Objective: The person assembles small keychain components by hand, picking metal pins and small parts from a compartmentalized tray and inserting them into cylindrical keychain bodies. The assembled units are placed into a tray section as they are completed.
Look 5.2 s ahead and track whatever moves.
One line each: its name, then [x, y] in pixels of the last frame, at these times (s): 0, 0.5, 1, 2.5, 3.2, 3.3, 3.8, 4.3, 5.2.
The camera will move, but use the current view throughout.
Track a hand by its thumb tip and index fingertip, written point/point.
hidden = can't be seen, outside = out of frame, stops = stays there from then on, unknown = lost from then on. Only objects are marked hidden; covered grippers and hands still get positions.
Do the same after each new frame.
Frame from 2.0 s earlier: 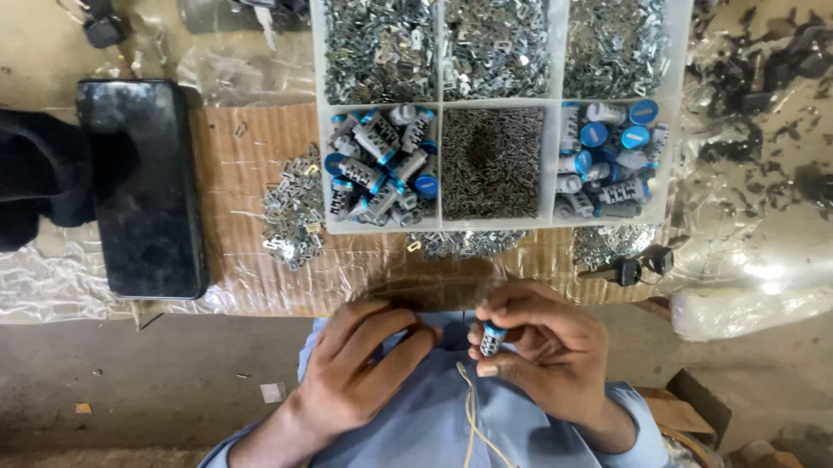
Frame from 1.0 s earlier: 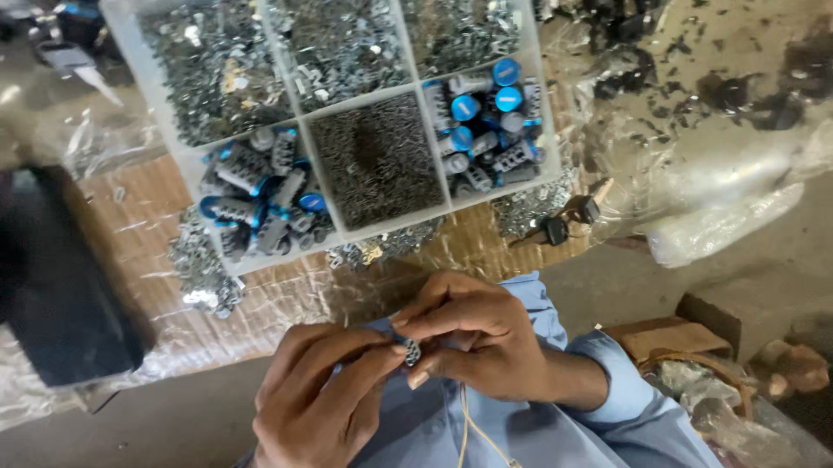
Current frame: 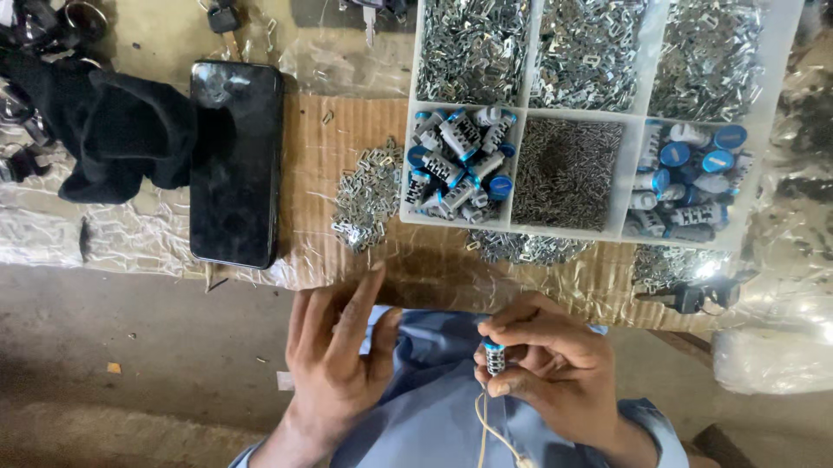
grey lock cylinder with blue cap: [495, 358] [498, 368] [530, 352] [549, 362] [555, 373] [546, 373] [626, 378] [628, 396] [563, 364]
left hand: [406, 296]/[378, 248] [416, 315]/[399, 272] [497, 352]/[499, 341] [518, 381]/[527, 366] [550, 384]/[584, 376] [543, 386]/[578, 381] [583, 338]/[608, 306] [582, 329]/[584, 283] [520, 354]/[528, 349]
right hand: [493, 375]/[497, 332] [495, 392]/[500, 346] [519, 374]/[541, 328] [546, 392]/[566, 346] [557, 396]/[561, 353] [542, 401]/[544, 357] [612, 397]/[635, 357] [616, 420]/[636, 377] [554, 390]/[575, 344]

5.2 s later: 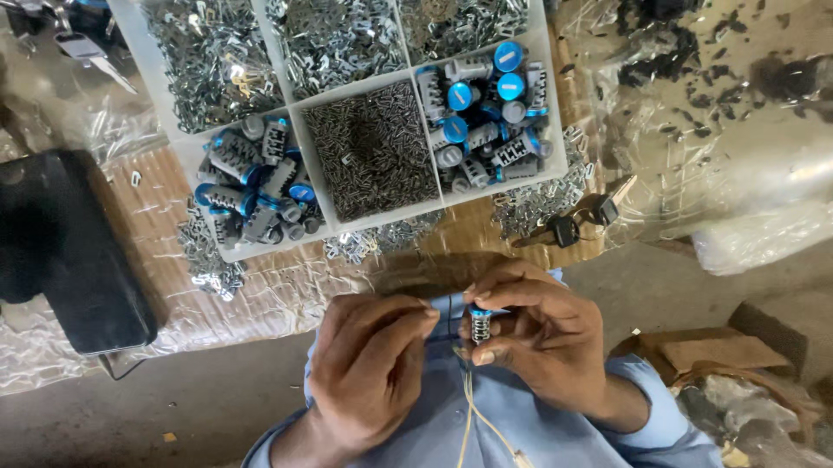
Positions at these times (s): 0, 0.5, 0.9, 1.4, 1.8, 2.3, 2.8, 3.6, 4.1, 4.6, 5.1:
grey lock cylinder with blue cap: [480, 325] [460, 354] [484, 326] [471, 362] [546, 328] [544, 313] [464, 316] [464, 312] [577, 327] [481, 293] hidden
pair of black-headed keys: [583, 221] [583, 221] [583, 221] [583, 221] [583, 221] [583, 221] [583, 221] [583, 221] [583, 221] [353, 308] [250, 433]
left hand: [431, 331]/[429, 327] [451, 358]/[437, 323] [413, 337]/[413, 325] [465, 359]/[475, 341] [470, 293]/[461, 279] [461, 312]/[472, 295] [401, 345]/[398, 338] [445, 331]/[443, 324] [540, 345]/[533, 302] [391, 323]/[374, 287] outside
right hand: [481, 353]/[484, 302] [466, 388]/[459, 343] [485, 351]/[485, 300] [483, 397]/[475, 349] [532, 354]/[546, 305] [536, 340]/[554, 292] [463, 340]/[465, 290] [460, 339]/[466, 292] [582, 334]/[602, 310] [513, 301]/[513, 283] [449, 382]/[460, 327]

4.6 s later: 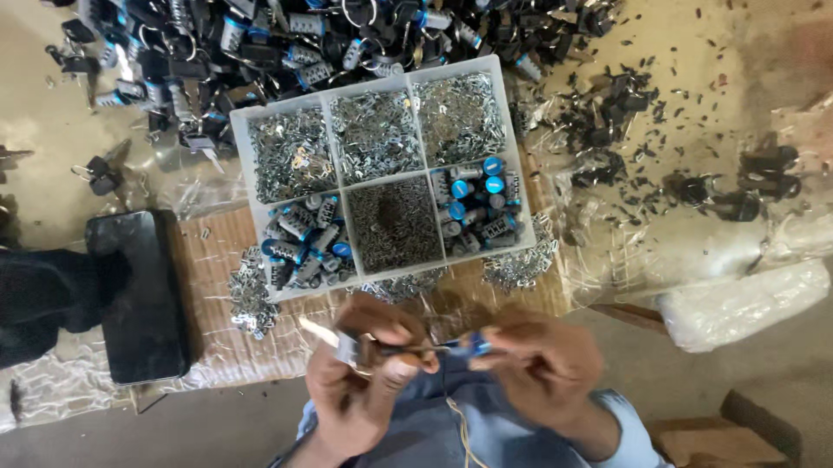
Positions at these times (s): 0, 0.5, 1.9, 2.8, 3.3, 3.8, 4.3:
pair of black-headed keys: [367, 351] [295, 431] hidden hidden hidden hidden hidden
grey lock cylinder with blue cap: hidden hidden [426, 204] [430, 217] [421, 226] [415, 222] [416, 221]
left hand: [399, 363]/[386, 333] outside/[415, 465] [399, 246]/[393, 225] [397, 223]/[388, 207] [406, 226]/[389, 218] [402, 233]/[377, 228] [400, 236]/[369, 254]
right hand: [498, 355]/[497, 337] [445, 413]/[455, 363] [433, 227]/[417, 176] [440, 237]/[429, 188] [436, 234]/[426, 206] [435, 229]/[421, 207] [434, 231]/[422, 199]

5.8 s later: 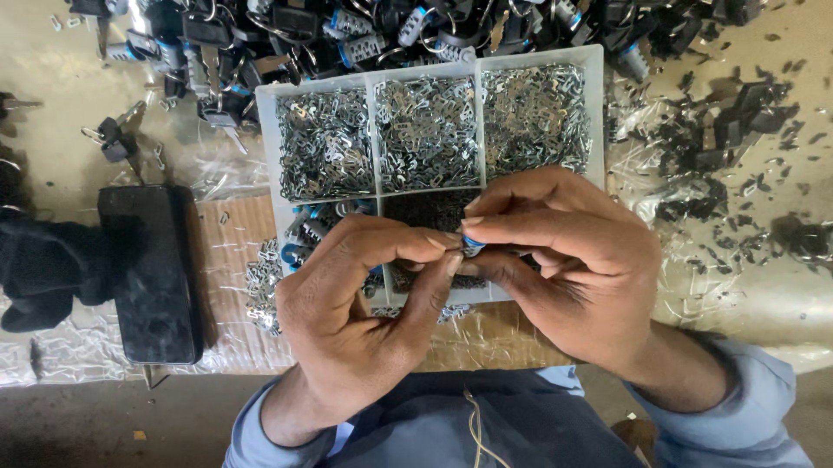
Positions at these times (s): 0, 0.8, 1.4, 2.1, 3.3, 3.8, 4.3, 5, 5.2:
grey lock cylinder with blue cap: [471, 244] [464, 263] [480, 233] [477, 231] [488, 219] [483, 231] [480, 228] [479, 235] [470, 242]
left hand: [446, 258]/[424, 245] [454, 273]/[413, 245] [448, 254]/[434, 241] [434, 262]/[437, 247] [432, 240]/[441, 211] [452, 251]/[430, 238] [448, 239]/[434, 225] [446, 255]/[446, 235] [452, 267]/[440, 249]
right hand: [480, 254]/[477, 222] [471, 270]/[462, 248] [485, 247]/[496, 203] [486, 248]/[498, 203] [488, 238]/[502, 187] [486, 253]/[497, 201] [483, 243]/[489, 200] [484, 251]/[494, 210] [480, 245]/[477, 219]

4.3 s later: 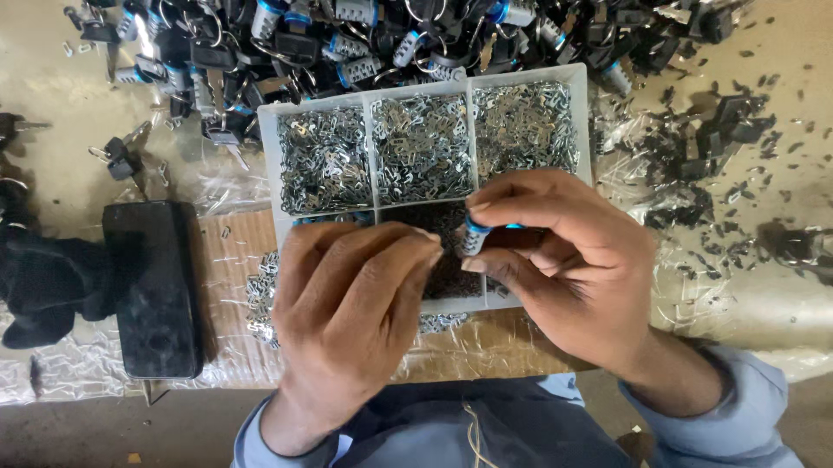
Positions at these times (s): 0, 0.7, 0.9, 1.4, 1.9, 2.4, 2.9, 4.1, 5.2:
grey lock cylinder with blue cap: [474, 238] [473, 245] [465, 252] [472, 245] [608, 407] [543, 404] [629, 425] [554, 437] [543, 422]
left hand: [444, 249]/[429, 235] [442, 264]/[441, 245] [448, 276]/[436, 259] [417, 275]/[404, 263] [472, 351]/[525, 319] [666, 98]/[742, 66] [613, 410]/[639, 400] [499, 374]/[515, 331] [472, 395]/[479, 378]
right hand: [477, 252]/[482, 211] [478, 260]/[487, 220] [475, 255]/[471, 229] [477, 256]/[476, 212] [593, 420]/[616, 391] [535, 422]/[549, 395] [623, 434]/[650, 408] outside/[569, 424] [529, 448]/[555, 407]

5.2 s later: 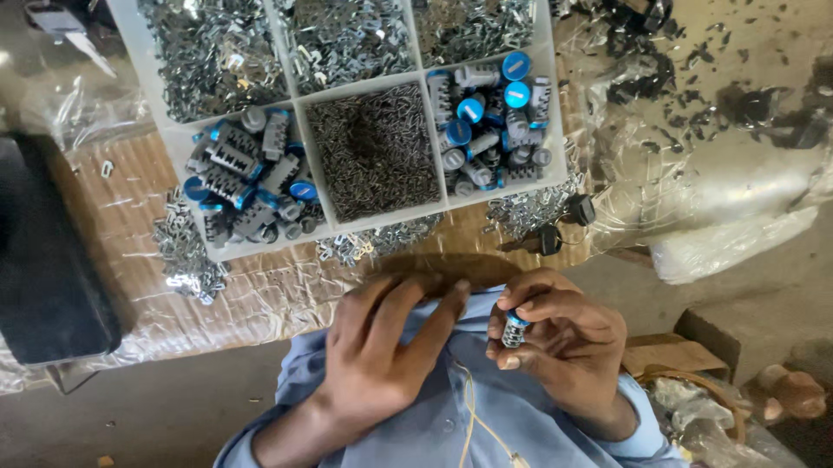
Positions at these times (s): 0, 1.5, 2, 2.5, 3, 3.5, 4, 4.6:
grey lock cylinder with blue cap: [514, 330] [489, 340] [487, 343] [490, 332] [468, 340] [469, 350] [486, 337] [474, 335]
left hand: [440, 318]/[444, 298] [426, 304]/[421, 261] [417, 303]/[417, 281] [390, 293]/[382, 279] [467, 355]/[454, 337] [407, 331]/[403, 314] [389, 310]/[384, 307] [468, 359]/[470, 339]
right hand: [503, 359]/[525, 312] [484, 368]/[491, 318] [483, 369]/[486, 318] [483, 358]/[495, 308] [468, 363]/[468, 319] [471, 379]/[470, 329] [479, 368]/[487, 313] [477, 364]/[473, 316]

